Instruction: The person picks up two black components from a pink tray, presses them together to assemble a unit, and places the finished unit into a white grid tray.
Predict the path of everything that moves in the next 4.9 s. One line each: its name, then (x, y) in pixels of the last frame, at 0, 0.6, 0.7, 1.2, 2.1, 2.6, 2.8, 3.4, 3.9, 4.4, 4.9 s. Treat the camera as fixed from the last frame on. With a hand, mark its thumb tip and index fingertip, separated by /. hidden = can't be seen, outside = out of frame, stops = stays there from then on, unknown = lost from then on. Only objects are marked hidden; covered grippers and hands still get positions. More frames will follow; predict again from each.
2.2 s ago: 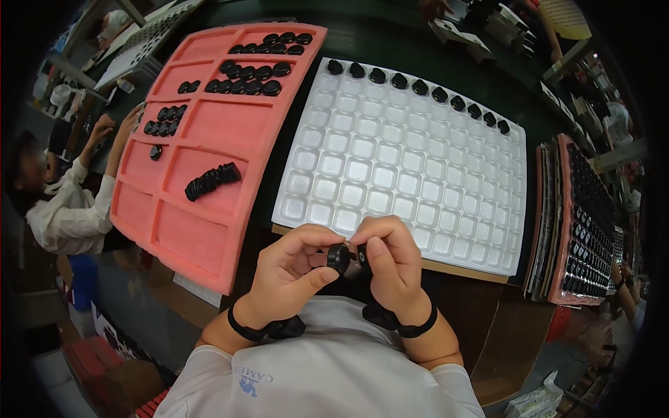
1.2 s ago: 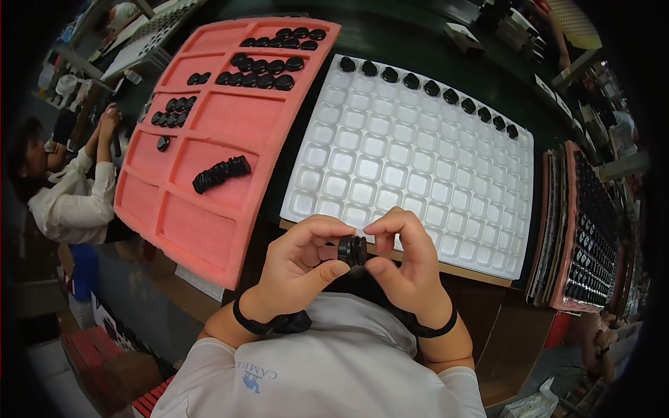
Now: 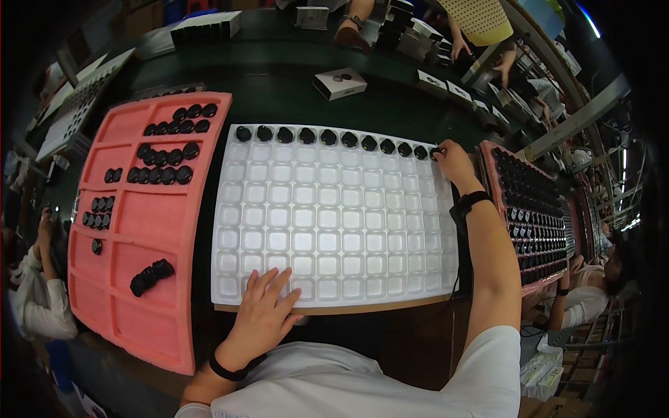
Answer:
round black cap: (97, 247) (97, 247) (97, 247) (97, 247) (92, 245) (168, 334) (213, 317) (250, 323) (254, 320) (274, 309) (280, 307)
black oval clip piece: (168, 268) (168, 268) (168, 268) (168, 268) (170, 254) (232, 309) (252, 316) (277, 326) (266, 317) (314, 294) (291, 306)
left hand: (298, 317)/(297, 294) (300, 316)/(301, 290) (303, 317)/(303, 290) (238, 396)/(235, 368) (96, 249)/(89, 235) (162, 339)/(146, 310) (211, 330)/(201, 299) (252, 337)/(229, 305) (259, 333)/(242, 301) (270, 321)/(274, 286) (286, 322)/(277, 291)
right hand: (438, 154)/(442, 150) (415, 152)/(418, 137) (378, 163)/(376, 144) (186, 273)/(167, 255) (179, 265)/(167, 252) (230, 326)/(222, 308) (249, 330)/(243, 313) (251, 327)/(253, 310) (266, 312)/(263, 302) (331, 269)/(302, 282) (310, 299)/(308, 283)

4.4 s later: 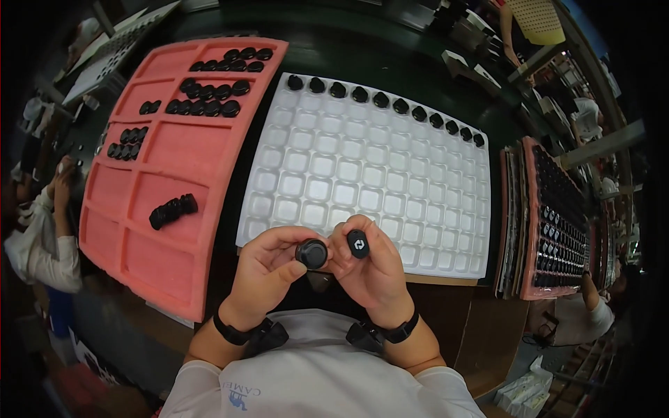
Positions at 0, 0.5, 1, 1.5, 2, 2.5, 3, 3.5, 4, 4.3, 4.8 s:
round black cap: (311, 254) (320, 254) (322, 261) (321, 261) (317, 257) (310, 235) (300, 111) (295, 99) (288, 100) stops
black oval clip piece: (358, 243) (333, 253) (333, 260) (340, 257) (328, 256) (318, 232) (303, 107) (297, 94) (288, 97) stops
black oval clip piece: (191, 203) (191, 203) (191, 203) (191, 203) (191, 203) (191, 203) (191, 203) (191, 203) (191, 203) (196, 200) (202, 192)
left hand: (305, 268)/(312, 232) (319, 272)/(316, 236) (319, 278)/(316, 242) (317, 278)/(313, 242) (316, 274)/(310, 240) (309, 258)/(306, 226) (317, 272)/(314, 250) (320, 276)/(316, 254) (280, 357)/(285, 334) (136, 235)/(132, 216) (117, 147)/(114, 146)
right hand: (377, 222)/(345, 230) (353, 249)/(351, 231) (339, 250)/(336, 236) (337, 250)/(332, 232) (336, 258)/(336, 232) (325, 243)/(320, 222) (298, 115)/(308, 106) (297, 97)/(306, 88) (211, 196)/(198, 176) (211, 208)/(199, 187) (213, 201)/(202, 188)

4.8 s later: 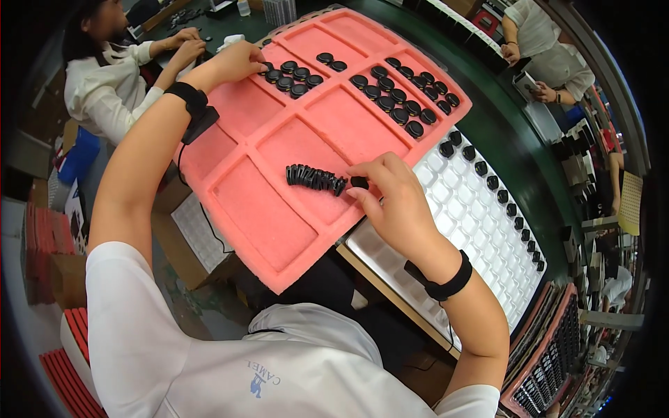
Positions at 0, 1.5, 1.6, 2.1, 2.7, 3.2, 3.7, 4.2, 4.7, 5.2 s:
round black cap: (267, 68) (392, 281) (394, 286) (399, 292) (398, 296) (400, 301) (400, 297) (402, 290) (445, 198) (459, 163)
black oval clip piece: (360, 183) (430, 293) (425, 294) (416, 295) (415, 299) (418, 303) (413, 300) (411, 294) (451, 196) (463, 161)
left hand: (262, 67)/(258, 64) (390, 298)/(404, 269) (392, 303)/(405, 270) (395, 309)/(410, 279) (394, 312)/(407, 280) (396, 319)/(408, 284) (396, 316)/(410, 283) (397, 310)/(409, 273) (382, 294)/(394, 269) (373, 295)/(387, 273)
right hand: (359, 195)/(360, 178) (440, 285)/(425, 277) (434, 287)/(422, 278) (431, 288)/(421, 276) (425, 296)/(421, 279) (426, 295)/(427, 280) (433, 300)/(427, 279) (405, 304)/(418, 286) (452, 201)/(457, 197) (460, 164)/(469, 161)

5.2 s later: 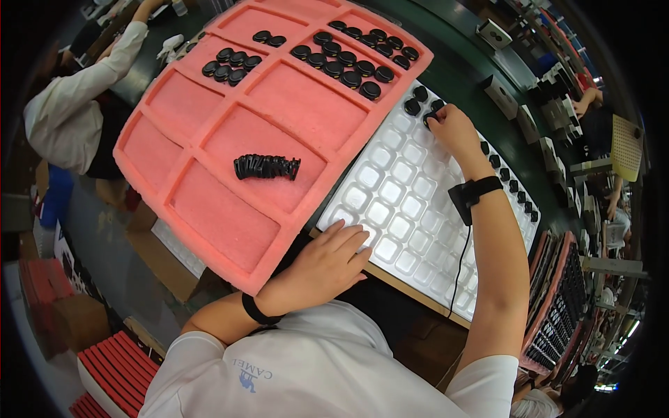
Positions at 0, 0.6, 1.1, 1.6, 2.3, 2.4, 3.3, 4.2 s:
round black cap: (210, 69) (210, 69) (210, 69) (211, 60) (274, 227) (294, 238) (370, 297) (384, 300)
black oval clip piece: (295, 169) (295, 169) (300, 168) (300, 174) (324, 197) (347, 227) (402, 299) (402, 304)
left hand: (360, 276)/(369, 251) (289, 313)/(308, 283) (204, 61)/(201, 57) (215, 63)/(210, 57) (269, 239)/(283, 195) (284, 252)/(299, 204) (368, 314)/(375, 278) (377, 314)/(384, 280)
right hand: (432, 122)/(442, 118) (307, 179)/(307, 153) (310, 180)/(303, 159) (317, 181)/(298, 163) (326, 209)/(317, 187) (343, 240)/(338, 214) (403, 282)/(383, 269) (406, 288)/(407, 274)

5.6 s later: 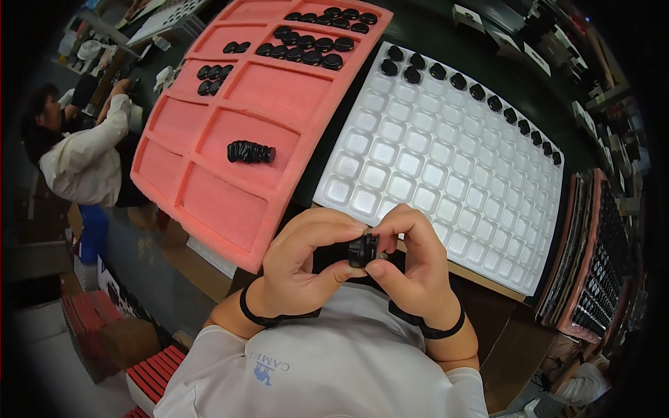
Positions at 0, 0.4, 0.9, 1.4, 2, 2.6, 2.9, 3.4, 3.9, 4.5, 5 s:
round black cap: (358, 252) (372, 230) (443, 92) (439, 82) (435, 85) stops
black oval clip piece: (371, 249) (386, 230) (448, 90) (441, 78) (435, 83) stops
round black cap: (204, 72) (204, 72) (204, 72) (204, 72) (204, 72) (207, 71) (184, 74) (332, 224) (372, 246) (374, 247) (368, 249)
black oval clip piece: (271, 155) (271, 155) (271, 155) (271, 155) (272, 155) (284, 160) (325, 209) (404, 226) (390, 249) (409, 244) (404, 245)
left hand: (363, 277)/(357, 231) (376, 260)/(369, 209) (384, 257)/(396, 229) (387, 254)/(398, 228) (267, 275)/(280, 248) (204, 73)/(202, 69) (187, 73)/(186, 67) (327, 235)/(345, 203) (369, 262)/(370, 220) (372, 269)/(368, 227) (370, 272)/(365, 230)
right hand: (371, 265)/(377, 229) (392, 241)/(393, 214) (444, 95)/(450, 88) (430, 83)/(435, 69) (287, 163)/(280, 146) (308, 172)/(289, 153) (344, 224)/(335, 199) (420, 215)/(389, 206) (399, 248)/(392, 225) (416, 230)/(395, 222) (400, 241)/(390, 223)

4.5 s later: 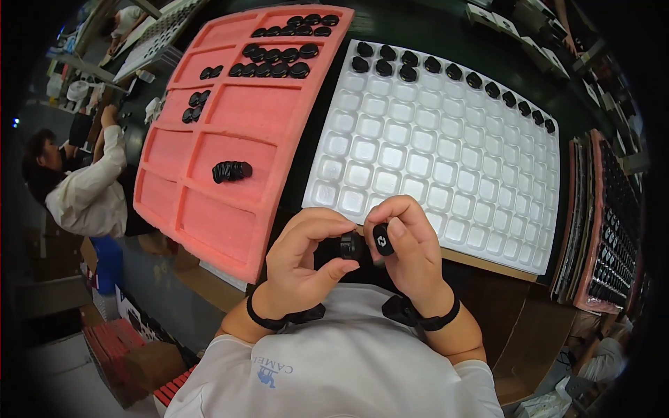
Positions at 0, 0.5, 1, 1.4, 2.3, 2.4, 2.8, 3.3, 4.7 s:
round black cap: (350, 246) (345, 249) (344, 252) (343, 251) (391, 154) (412, 123) (435, 82) (411, 76) (411, 76)
black oval clip piece: (383, 239) (378, 241) (358, 251) (373, 244) (400, 149) (417, 118) (439, 78) (411, 74) (411, 74)
black oval clip piece: (247, 170) (247, 170) (247, 170) (247, 170) (247, 170) (247, 170) (247, 170) (247, 170) (256, 159)
left hand: (357, 267)/(348, 226) (356, 271)/(345, 230) (357, 280)/(345, 233) (354, 279)/(344, 233) (379, 248)/(376, 206) (380, 249)/(384, 212) (379, 252)/(386, 219) (378, 268)/(387, 230) (182, 114)/(179, 110)
right hand: (395, 224)/(374, 218) (380, 236)/(369, 220) (365, 242)/(360, 222) (384, 245)/(374, 218) (409, 166)/(410, 145) (425, 131)/(428, 117) (439, 83)/(446, 78) (333, 121)/(322, 98) (276, 166)/(260, 151)

